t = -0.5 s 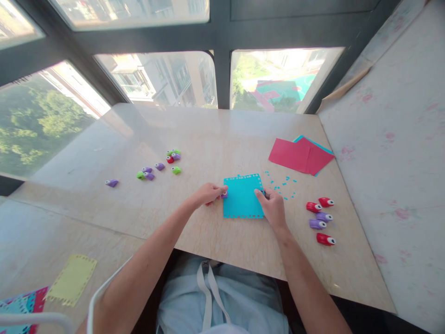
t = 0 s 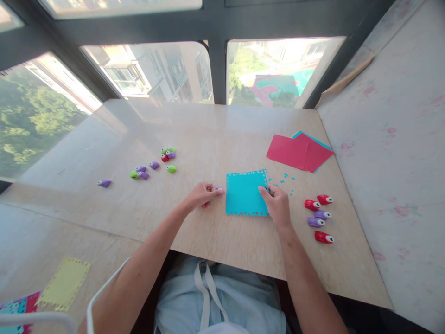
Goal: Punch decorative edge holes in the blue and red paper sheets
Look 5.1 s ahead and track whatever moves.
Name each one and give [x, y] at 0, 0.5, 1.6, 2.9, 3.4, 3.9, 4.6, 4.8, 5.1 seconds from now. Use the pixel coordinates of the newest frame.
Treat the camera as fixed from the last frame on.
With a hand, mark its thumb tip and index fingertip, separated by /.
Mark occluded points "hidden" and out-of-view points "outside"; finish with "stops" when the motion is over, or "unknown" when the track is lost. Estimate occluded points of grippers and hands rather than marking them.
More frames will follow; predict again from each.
purple craft punch: [218, 190] [219, 191] [200, 167] [310, 193] [307, 192] stops
left hand: [226, 191]/[212, 194] [223, 189]/[213, 195] [206, 169]/[205, 173] [304, 195]/[306, 197] [302, 196]/[303, 195] [264, 185]/[271, 183] [169, 180]/[163, 172] [173, 174]/[168, 166] [173, 174]/[171, 169]

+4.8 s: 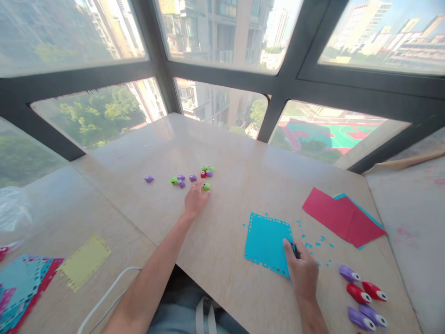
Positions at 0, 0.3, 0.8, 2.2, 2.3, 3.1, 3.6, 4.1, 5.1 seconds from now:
green craft punch: [207, 186] [207, 189] [213, 204] [229, 222] [232, 223] [240, 229] [244, 233] stops
left hand: [207, 191]/[205, 182] [208, 191]/[207, 186] [217, 205]/[215, 205] [237, 223]/[232, 217] [238, 227]/[233, 218] [245, 231]/[242, 227] [250, 235]/[247, 230] [249, 233]/[246, 229] [251, 235]/[247, 230]
right hand: [285, 240]/[286, 240] [286, 240]/[286, 241] [287, 239]/[286, 243] [287, 239]/[285, 243] [287, 239]/[285, 242] [292, 241]/[295, 253] stops

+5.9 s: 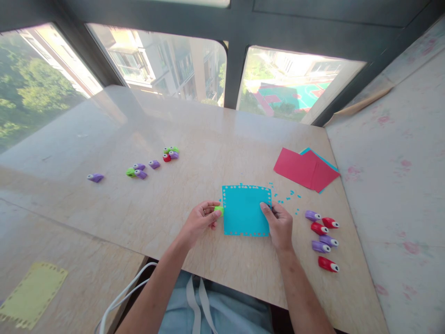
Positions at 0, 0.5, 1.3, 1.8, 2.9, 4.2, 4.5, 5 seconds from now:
right hand: [262, 204]/[267, 215] [262, 204]/[268, 216] [262, 205]/[268, 217] [261, 205]/[267, 216] [261, 203]/[261, 212] stops

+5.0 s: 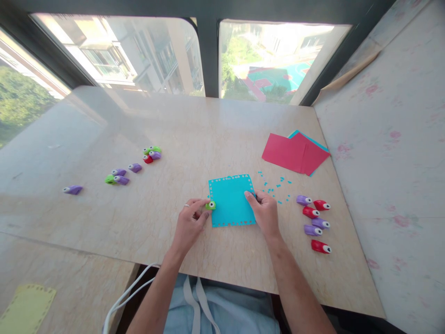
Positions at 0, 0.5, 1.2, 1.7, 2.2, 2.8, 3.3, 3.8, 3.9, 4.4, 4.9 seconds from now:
left hand: [210, 210]/[211, 203] [210, 207]/[211, 201] [211, 206]/[212, 199] [207, 198]/[201, 207] [218, 196]/[204, 208] [220, 197]/[204, 204] [221, 198]/[205, 203] [220, 199]/[208, 204] [221, 200]/[208, 205] [221, 194]/[205, 201] [212, 196]/[204, 201]

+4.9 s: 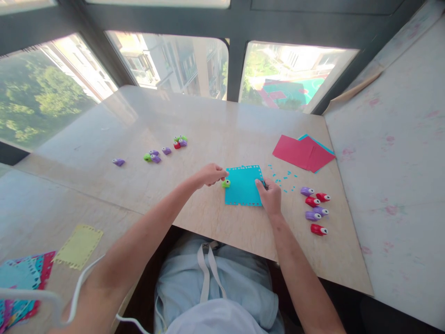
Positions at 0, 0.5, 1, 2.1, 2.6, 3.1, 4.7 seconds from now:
blue paper sheet with punched edges: [244, 186] [244, 186] [244, 185] [248, 184] [246, 184] [252, 191] [244, 183]
green craft punch: [226, 184] [226, 183] [222, 180] [220, 180] [229, 170] [253, 154] [288, 165]
left hand: [228, 176]/[222, 180] [226, 187]/[229, 181] [218, 182]/[224, 178] [220, 183]/[224, 179] [230, 170]/[230, 169] [249, 153]/[256, 153] [289, 166]/[286, 164]
right hand: [259, 180]/[259, 188] [258, 180]/[260, 188] [258, 179]/[261, 189] [262, 178]/[269, 190] [260, 179]/[263, 188] [261, 178]/[260, 186] [262, 179]/[257, 174]

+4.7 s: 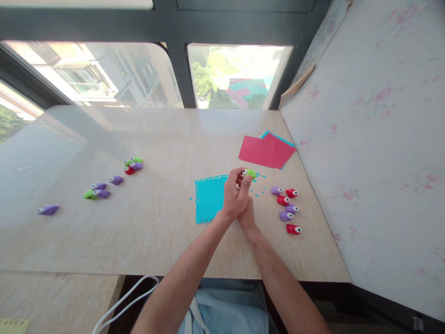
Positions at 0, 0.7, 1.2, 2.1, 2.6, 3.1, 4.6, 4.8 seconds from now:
green craft punch: [250, 174] [260, 164] [274, 177] [274, 179] stops
left hand: [249, 176]/[248, 172] [262, 168]/[264, 165] [270, 182]/[273, 181] [271, 184]/[272, 182] [269, 178]/[274, 170] [118, 193]/[120, 188] [112, 198]/[106, 200] [114, 197]/[108, 200]
right hand: [231, 190]/[226, 185] [229, 194]/[230, 201] unknown

